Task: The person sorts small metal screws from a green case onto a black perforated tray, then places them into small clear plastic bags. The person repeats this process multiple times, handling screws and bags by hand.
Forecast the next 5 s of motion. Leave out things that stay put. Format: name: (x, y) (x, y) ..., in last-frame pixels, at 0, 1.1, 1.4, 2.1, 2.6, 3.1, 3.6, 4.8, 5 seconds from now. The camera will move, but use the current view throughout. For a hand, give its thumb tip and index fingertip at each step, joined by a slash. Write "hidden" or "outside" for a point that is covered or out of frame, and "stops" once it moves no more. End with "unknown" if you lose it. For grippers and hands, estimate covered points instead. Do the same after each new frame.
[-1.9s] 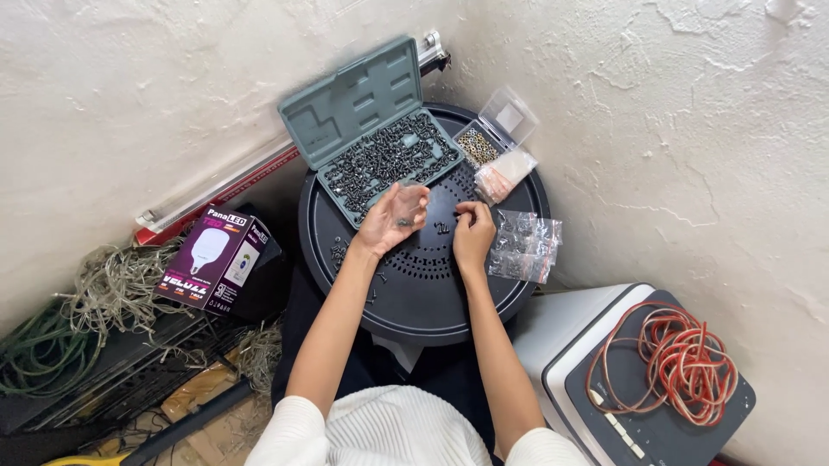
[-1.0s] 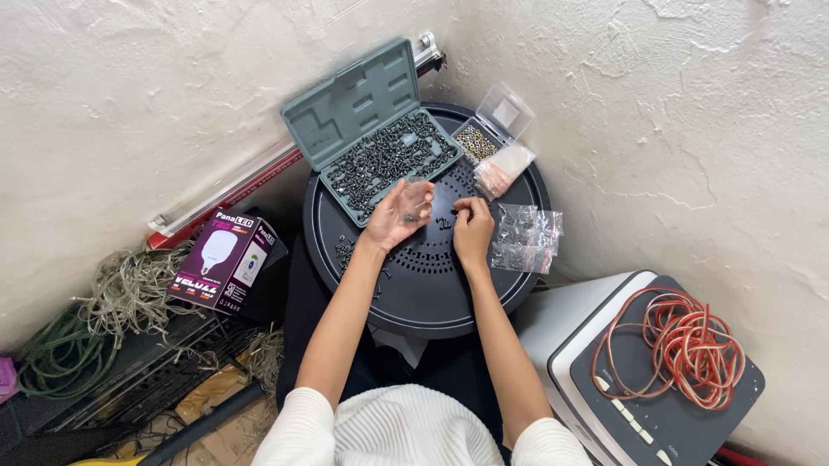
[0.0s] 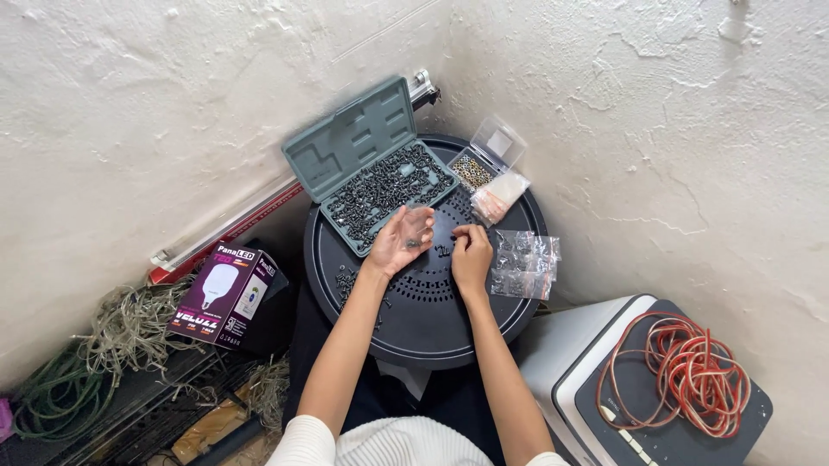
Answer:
left hand: (402, 204)/(433, 210) (402, 201)/(434, 206) (405, 203)/(437, 207) (413, 206)/(441, 211) (430, 220)/(449, 225) (415, 208)/(440, 213) (400, 201)/(429, 204) (403, 208)/(435, 215) (394, 203)/(427, 208)
right hand: (466, 236)/(455, 234) (445, 260)/(448, 221) (447, 254)/(448, 222) (449, 244)/(445, 240) (463, 223)/(469, 225) (468, 223)/(469, 219) (445, 246)/(446, 245) (451, 237)/(448, 232) (441, 243)/(435, 241)

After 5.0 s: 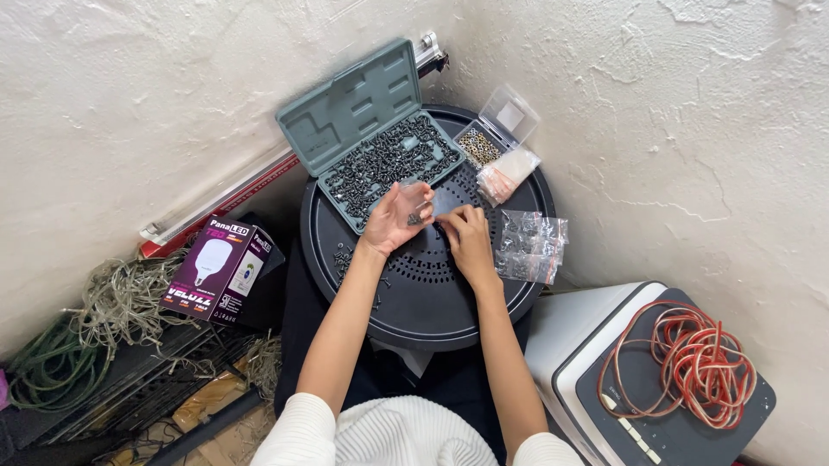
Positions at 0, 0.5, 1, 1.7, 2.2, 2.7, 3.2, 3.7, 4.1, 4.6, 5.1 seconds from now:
small clear plastic bag: (414, 207) (418, 207) (428, 216) (425, 214) (422, 210) (429, 224) (412, 208) (422, 215) (437, 235) (453, 220) (447, 212)
left hand: (394, 180)/(430, 186) (402, 183)/(435, 188) (422, 196)/(446, 203) (413, 194)/(439, 201) (410, 186)/(437, 193) (432, 207)/(450, 215) (397, 182)/(430, 186) (410, 188)/(440, 195) (443, 216)/(461, 226) (464, 232)/(470, 223) (456, 230)/(458, 215)
right hand: (443, 223)/(437, 221) (439, 223)/(438, 221) (451, 209)/(453, 210) (454, 214)/(449, 209) (443, 226)/(443, 224) (459, 206)/(464, 204) (437, 228)/(439, 226) (447, 224)/(446, 222) (450, 217)/(451, 213) (469, 211)/(469, 217) (458, 210)/(468, 202)

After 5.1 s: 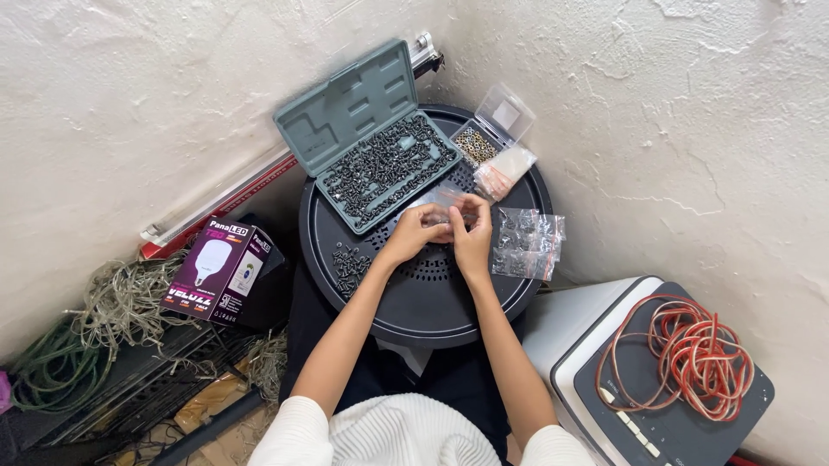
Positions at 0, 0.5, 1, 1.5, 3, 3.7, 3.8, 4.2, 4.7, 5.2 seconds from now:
small clear plastic bag: (443, 208) (444, 212) (440, 220) (444, 224) (547, 213) stops
left hand: (453, 226)/(454, 212) (455, 224)/(455, 219) (443, 205)/(451, 213) (444, 206)/(447, 217) (518, 235)/(524, 216) (363, 236)/(353, 236) (358, 247)/(346, 229) (357, 266)/(348, 247) (356, 257)/(353, 255) (359, 253)/(354, 255)
right hand: (454, 206)/(464, 199) (463, 205)/(457, 203) (457, 204)/(455, 209) (451, 210)/(449, 215) (540, 228)/(546, 219) (388, 314)/(376, 243) (381, 308)/(370, 249) (363, 266)/(363, 253) (368, 257)/(364, 252) (370, 255)/(368, 251)

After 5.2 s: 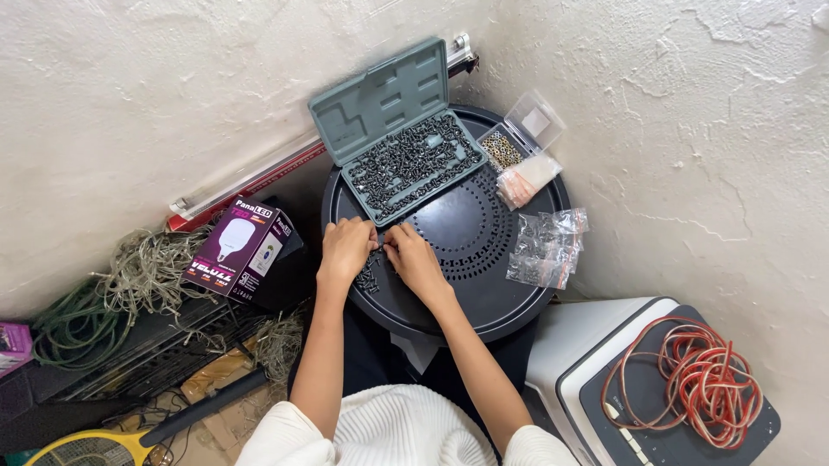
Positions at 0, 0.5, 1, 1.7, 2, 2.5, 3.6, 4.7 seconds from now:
few small black screws: hidden hidden (397, 235) (463, 212) stops
left hand: (376, 246)/(371, 246) (377, 247)/(373, 246) (389, 234)/(386, 234) (443, 237)/(440, 226) (450, 233)/(447, 211) (452, 220)/(449, 205) stops
right hand: (388, 248)/(387, 244) (401, 250)/(400, 246) (401, 238)/(400, 230) (463, 214)/(462, 204) (468, 215)/(468, 204) (462, 218)/(464, 206) (462, 216)/(464, 208) (469, 215)/(465, 209)

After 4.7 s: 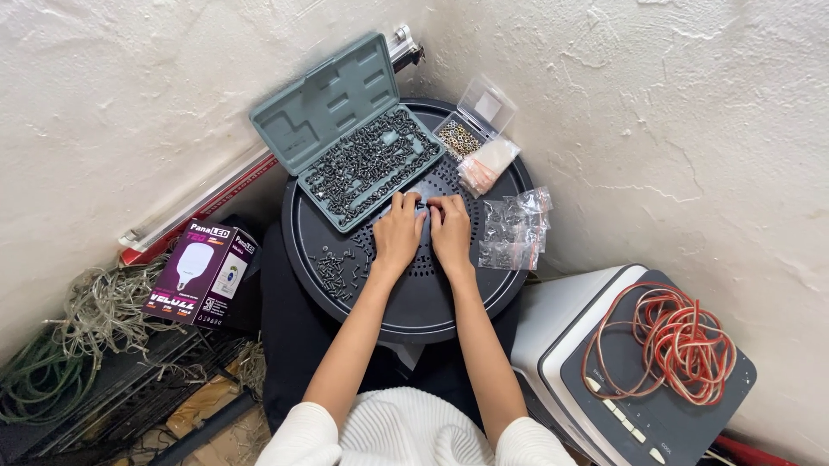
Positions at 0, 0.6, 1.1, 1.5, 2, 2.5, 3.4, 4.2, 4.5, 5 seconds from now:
left hand: (424, 214)/(418, 200) (421, 217)/(417, 203) (421, 218)/(417, 205) (421, 217)/(417, 206) (367, 212)/(370, 208) (346, 248)/(344, 243) (356, 254)/(352, 254) (357, 257)/(352, 249) (355, 255)/(352, 247) (357, 256)/(360, 244)
right hand: (434, 208)/(429, 202) (433, 211)/(429, 204) (434, 208)/(429, 202) (434, 207)/(427, 203) (409, 217)/(406, 212) (359, 260)/(353, 247) (368, 255)/(368, 257) stops

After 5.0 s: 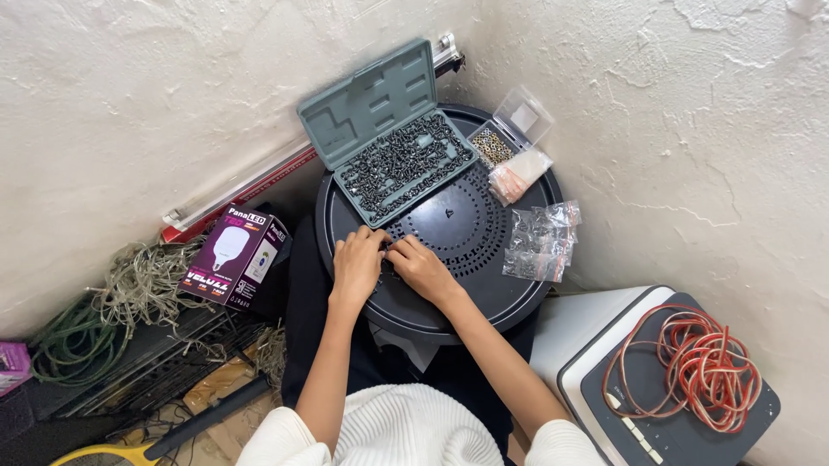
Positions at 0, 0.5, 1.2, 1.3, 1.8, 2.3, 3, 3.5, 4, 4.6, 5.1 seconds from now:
left hand: (383, 254)/(387, 242) (388, 251)/(386, 247) (383, 250)/(383, 245) (385, 251)/(386, 245) (388, 253)/(385, 249) (385, 250)/(383, 245) (376, 248)/(373, 245) (383, 250)/(379, 247) (393, 246)/(388, 242) (434, 238)/(436, 231) (421, 239)/(422, 226)
right hand: (393, 253)/(394, 261) (395, 254)/(391, 243) (397, 254)/(386, 233) (398, 256)/(388, 232) (398, 253)/(389, 222) (397, 257)/(385, 225) (397, 253)/(384, 238) (401, 254)/(385, 239) (403, 248)/(397, 236) (438, 236)/(437, 226) (463, 228)/(462, 211)

